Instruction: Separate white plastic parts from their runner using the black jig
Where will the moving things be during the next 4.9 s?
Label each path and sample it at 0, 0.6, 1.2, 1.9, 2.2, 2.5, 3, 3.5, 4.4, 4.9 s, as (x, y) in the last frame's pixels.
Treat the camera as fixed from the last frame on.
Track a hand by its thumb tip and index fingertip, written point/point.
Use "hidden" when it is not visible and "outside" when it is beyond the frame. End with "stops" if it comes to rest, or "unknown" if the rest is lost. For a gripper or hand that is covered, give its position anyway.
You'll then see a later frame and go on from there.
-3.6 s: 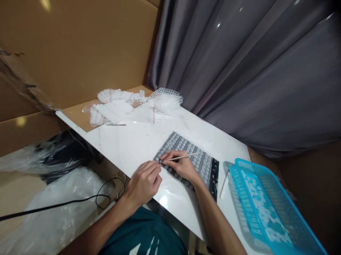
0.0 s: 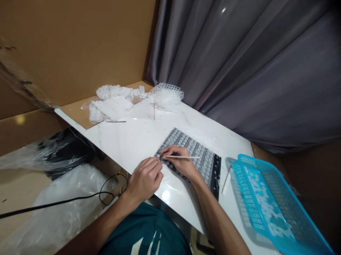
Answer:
thin flat pale stick tool: (181, 157) (177, 160) (176, 159) (182, 148) (188, 152) (229, 167) (227, 170) (240, 166) (209, 170) (197, 176)
left hand: (158, 168)/(164, 168) (159, 169)/(164, 170) (158, 169)/(163, 170) (158, 169)/(164, 170) (158, 168)/(163, 170) (159, 168)/(163, 170) (159, 167)/(162, 169) (160, 168)/(167, 164) (163, 173)/(172, 169) (164, 175)/(176, 168)
right hand: (163, 156)/(165, 158) (162, 157)/(162, 161) (163, 155)/(160, 159) (165, 150)/(166, 152) (174, 154)/(175, 157) (207, 156)/(207, 160) (216, 159)/(216, 163) (220, 158)/(218, 158) (191, 163)/(190, 165) (179, 169)/(178, 171)

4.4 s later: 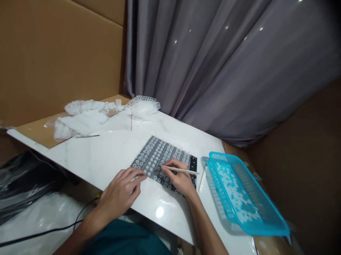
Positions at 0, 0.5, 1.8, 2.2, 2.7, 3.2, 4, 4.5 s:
thin flat pale stick tool: (180, 170) (169, 178) (172, 177) (170, 178) (169, 179) (157, 194) (169, 174) (168, 175)
right hand: (164, 166)/(164, 169) (152, 175)/(151, 177) (156, 169)/(155, 172) (153, 172)/(152, 174) (152, 172)/(151, 175) (150, 177)/(148, 178) (155, 167)/(153, 170) (154, 168)/(152, 171)

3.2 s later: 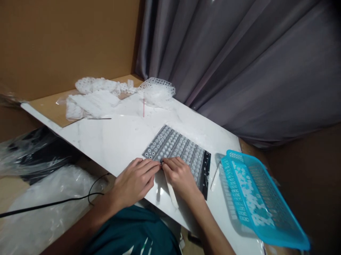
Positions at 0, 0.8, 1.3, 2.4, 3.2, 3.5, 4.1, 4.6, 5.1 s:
thin flat pale stick tool: (170, 187) (185, 169) (183, 170) (191, 156) (174, 174) (182, 162) (187, 158) (174, 165) (191, 153)
right hand: (163, 168)/(160, 169) (169, 159)/(167, 163) (168, 160)/(166, 163) (172, 152)/(173, 156) (168, 159)/(164, 161) (170, 152)/(168, 156) (172, 151)/(171, 155) (172, 154)/(169, 156) (175, 146)/(175, 151)

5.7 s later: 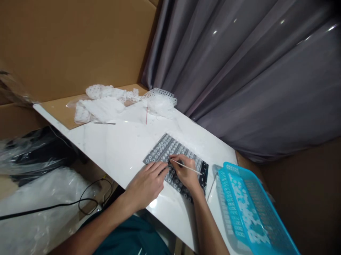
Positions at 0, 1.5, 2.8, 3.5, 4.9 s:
thin flat pale stick tool: (186, 166) (180, 169) (182, 168) (191, 159) (187, 153)
right hand: (172, 159)/(171, 163) (172, 160)/(167, 161) (174, 157)/(171, 159) (177, 152)/(177, 155) (176, 150)/(175, 153)

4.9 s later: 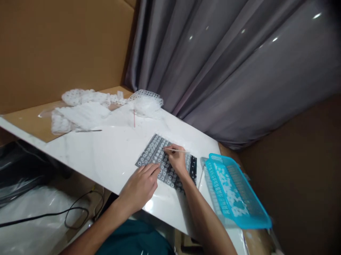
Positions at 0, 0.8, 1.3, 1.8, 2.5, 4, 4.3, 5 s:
thin flat pale stick tool: (177, 150) (176, 152) (172, 155) (181, 149) (171, 149) (173, 148) (185, 143) (178, 145)
right hand: (167, 149)/(167, 152) (167, 149)/(166, 152) (167, 150)/(165, 151) (170, 145)/(169, 149) (169, 148)/(167, 148) (169, 145)/(168, 147) (173, 138)/(174, 144) (168, 141)/(166, 144)

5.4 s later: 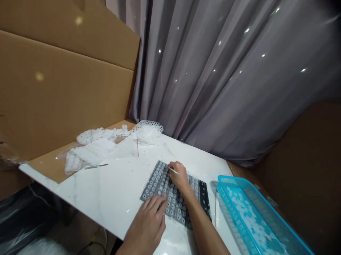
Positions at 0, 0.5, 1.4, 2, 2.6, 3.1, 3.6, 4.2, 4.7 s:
thin flat pale stick tool: (173, 170) (185, 166) (174, 173) (184, 167) (181, 170) (179, 172) (184, 167) (182, 171) (181, 172)
right hand: (171, 169)/(169, 170) (172, 165)/(173, 168) (170, 172)/(170, 173) (172, 165)/(174, 169) (170, 170)/(172, 173) (170, 171)/(171, 174) (171, 166)/(173, 170) (170, 173)/(171, 175) (169, 173)/(170, 177)

